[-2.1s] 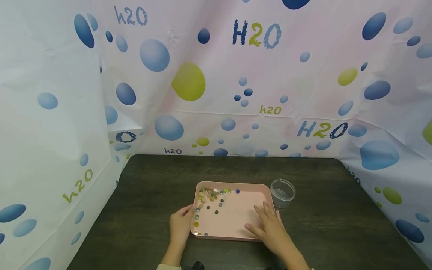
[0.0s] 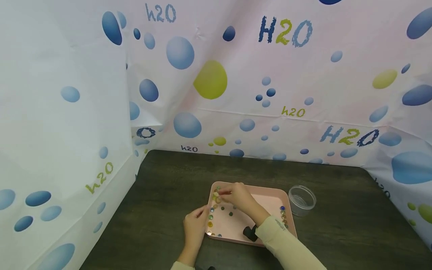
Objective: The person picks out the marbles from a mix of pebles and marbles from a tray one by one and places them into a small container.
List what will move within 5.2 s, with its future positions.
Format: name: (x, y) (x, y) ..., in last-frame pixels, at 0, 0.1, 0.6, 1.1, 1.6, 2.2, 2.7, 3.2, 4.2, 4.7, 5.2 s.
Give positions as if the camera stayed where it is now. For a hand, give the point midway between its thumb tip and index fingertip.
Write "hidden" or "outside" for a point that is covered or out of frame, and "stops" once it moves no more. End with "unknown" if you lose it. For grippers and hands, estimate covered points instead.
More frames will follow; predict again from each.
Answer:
light blue glass marble: (212, 209) (212, 209) (212, 209) (212, 209) (211, 213) (211, 214) (211, 213) (220, 201) (278, 187) (304, 192) (306, 194)
right hand: (218, 196) (217, 196) (211, 204) (209, 208) (210, 215) (210, 217) (209, 214) (218, 200) (277, 184) (304, 189) (306, 192)

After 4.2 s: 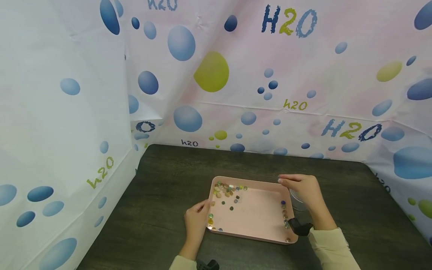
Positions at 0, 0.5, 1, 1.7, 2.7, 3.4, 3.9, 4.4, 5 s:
light blue glass marble: (280, 181) (305, 186) (307, 189) (307, 189) hidden hidden (302, 196) stops
right hand: (279, 178) (305, 184) (307, 186) (307, 187) (298, 178) (267, 173) (254, 175) (246, 182) (243, 185)

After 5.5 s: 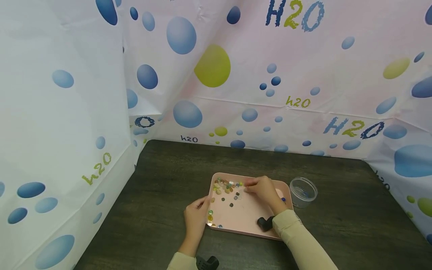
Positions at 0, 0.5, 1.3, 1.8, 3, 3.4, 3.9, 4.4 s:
yellow-green glass marble: (245, 187) (245, 189) (249, 184) (267, 177) (300, 187) (299, 187) (299, 186) hidden
right hand: (244, 187) (244, 191) (250, 182) (265, 174) (301, 185) stops

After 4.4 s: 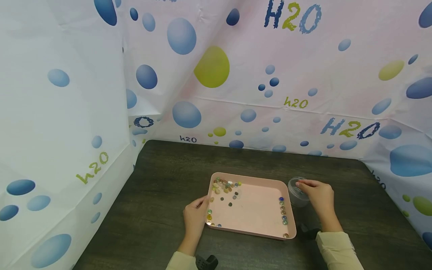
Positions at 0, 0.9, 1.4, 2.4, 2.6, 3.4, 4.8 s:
green and yellow glass marble: (240, 184) (240, 184) (240, 184) (239, 184) (238, 185) (237, 186) (270, 177)
right hand: (298, 182) (272, 170) (253, 175) (238, 184) (238, 184) (234, 186) (270, 175)

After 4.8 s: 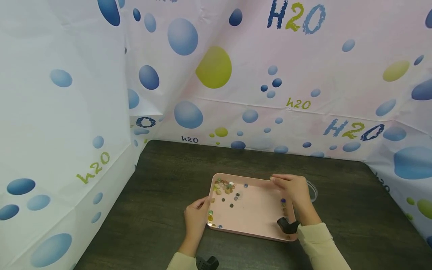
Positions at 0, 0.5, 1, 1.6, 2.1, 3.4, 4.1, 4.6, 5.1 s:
green and yellow glass marble: (272, 178) (295, 181) (305, 185) (306, 186) hidden hidden hidden hidden hidden
right hand: (272, 177) (296, 178) (307, 185) (308, 185) (303, 178) (230, 192) (212, 203) (211, 213) (209, 214)

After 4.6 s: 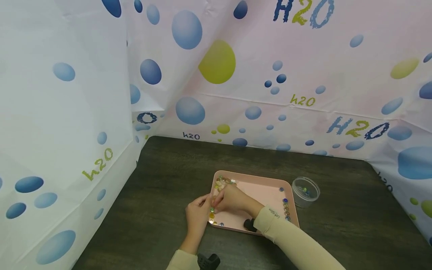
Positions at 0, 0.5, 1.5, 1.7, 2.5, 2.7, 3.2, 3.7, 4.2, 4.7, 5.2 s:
pale green glass marble: (213, 209) (213, 209) (240, 191) (254, 190) (303, 187) (308, 189) (309, 189) (309, 189) (306, 186) hidden hidden
right hand: (213, 210) (211, 212) (241, 191) (253, 189) (302, 186) (308, 187) (310, 187) (310, 187) (307, 183) (287, 176) (260, 174)

